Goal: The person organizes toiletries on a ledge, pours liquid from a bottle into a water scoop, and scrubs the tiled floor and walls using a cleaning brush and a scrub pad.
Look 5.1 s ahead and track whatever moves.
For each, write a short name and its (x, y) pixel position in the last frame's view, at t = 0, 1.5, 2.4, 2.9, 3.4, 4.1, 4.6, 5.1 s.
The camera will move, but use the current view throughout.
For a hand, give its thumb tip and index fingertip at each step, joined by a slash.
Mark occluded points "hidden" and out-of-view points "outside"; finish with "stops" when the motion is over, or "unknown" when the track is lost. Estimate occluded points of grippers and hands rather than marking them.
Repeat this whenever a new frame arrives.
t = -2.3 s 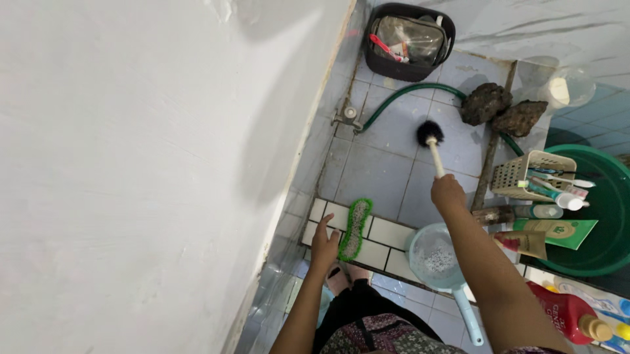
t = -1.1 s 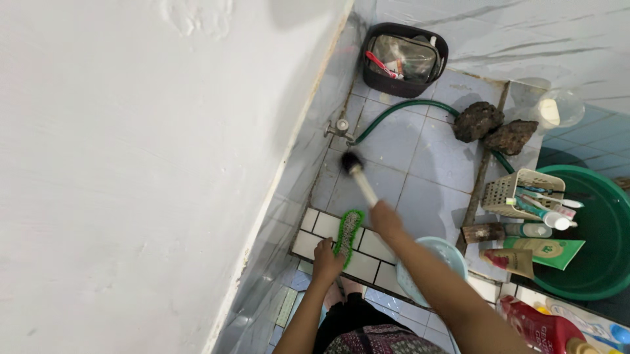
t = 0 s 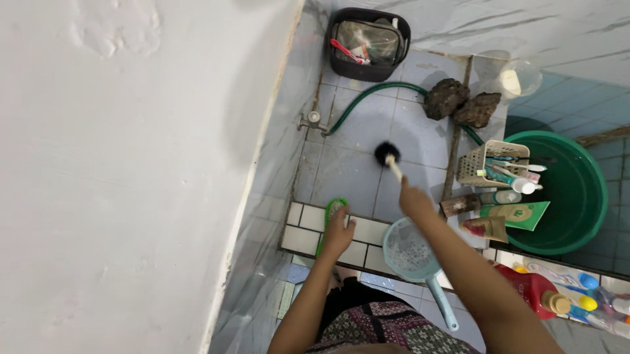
black-bristled toilet brush with white handle: (396, 170) (366, 189) (373, 179) (456, 183) (430, 269) (439, 198) (374, 175) (411, 144)
green scrub brush: (331, 226) (331, 226) (331, 226) (340, 230) (316, 228) (310, 220) stops
left hand: (353, 219)/(348, 206) (345, 225)/(346, 213) (339, 237)/(337, 226) (344, 255)/(326, 235) (330, 242)/(310, 236) (356, 222)/(349, 204) (357, 219)/(357, 211) (350, 219)/(352, 208)
right hand: (407, 192)/(407, 175) (370, 212)/(375, 193) (379, 203)/(382, 184) (462, 216)/(471, 212) (448, 297)/(454, 293) (442, 230)/(450, 212) (385, 200)/(391, 189) (410, 172)/(419, 157)

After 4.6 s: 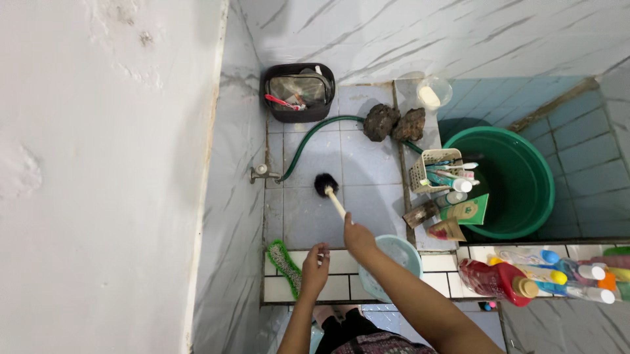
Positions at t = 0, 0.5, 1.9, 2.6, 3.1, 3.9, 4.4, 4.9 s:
black-bristled toilet brush with white handle: (337, 204) (360, 167) (319, 197) (304, 153) (286, 144) (296, 176) (293, 170) (331, 211)
left hand: (329, 251)/(327, 243) (321, 252)/(321, 241) (312, 260)/(310, 249) (310, 259)/(307, 249) (309, 252)/(305, 244) (304, 260)/(301, 250) (303, 262)/(300, 251) (298, 269)/(294, 259)
right hand: (353, 224)/(356, 212) (367, 192)/(371, 176) (331, 214)/(338, 212) (320, 170)/(316, 150) (301, 163)/(297, 149) (308, 186)/(305, 175) (304, 183)/(303, 172) (344, 237)/(347, 222)

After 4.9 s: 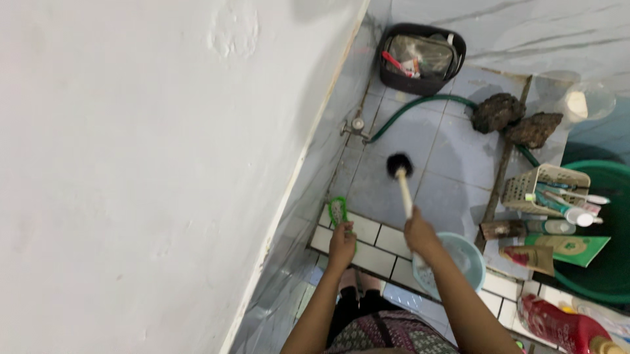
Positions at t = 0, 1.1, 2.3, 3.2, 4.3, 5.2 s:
black-bristled toilet brush with white handle: (405, 191) (365, 184) (351, 200) (365, 165) (362, 178) (366, 171)
left hand: (353, 233)/(351, 222) (346, 247)/(346, 235) (343, 243)/(347, 237) (361, 209)/(373, 216) (388, 231)/(397, 239) (370, 196)/(361, 175)
right hand: (410, 221)/(416, 208) (371, 211)/(375, 190) (349, 229)/(362, 208) (360, 185)/(373, 170) (367, 200)/(374, 188) (370, 210)/(379, 188)

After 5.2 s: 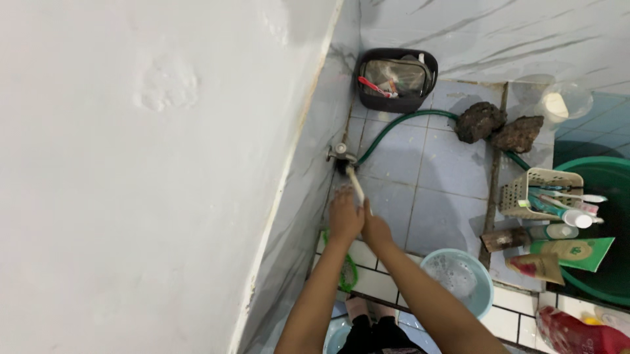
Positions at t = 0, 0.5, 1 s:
black-bristled toilet brush with white handle: (355, 184) (385, 186) (424, 181)
left hand: (361, 209)/(349, 189) (379, 210)/(370, 189) (390, 210)/(382, 189)
right hand: (364, 223)/(370, 200) (397, 217)/(398, 198) (431, 218)/(436, 195)

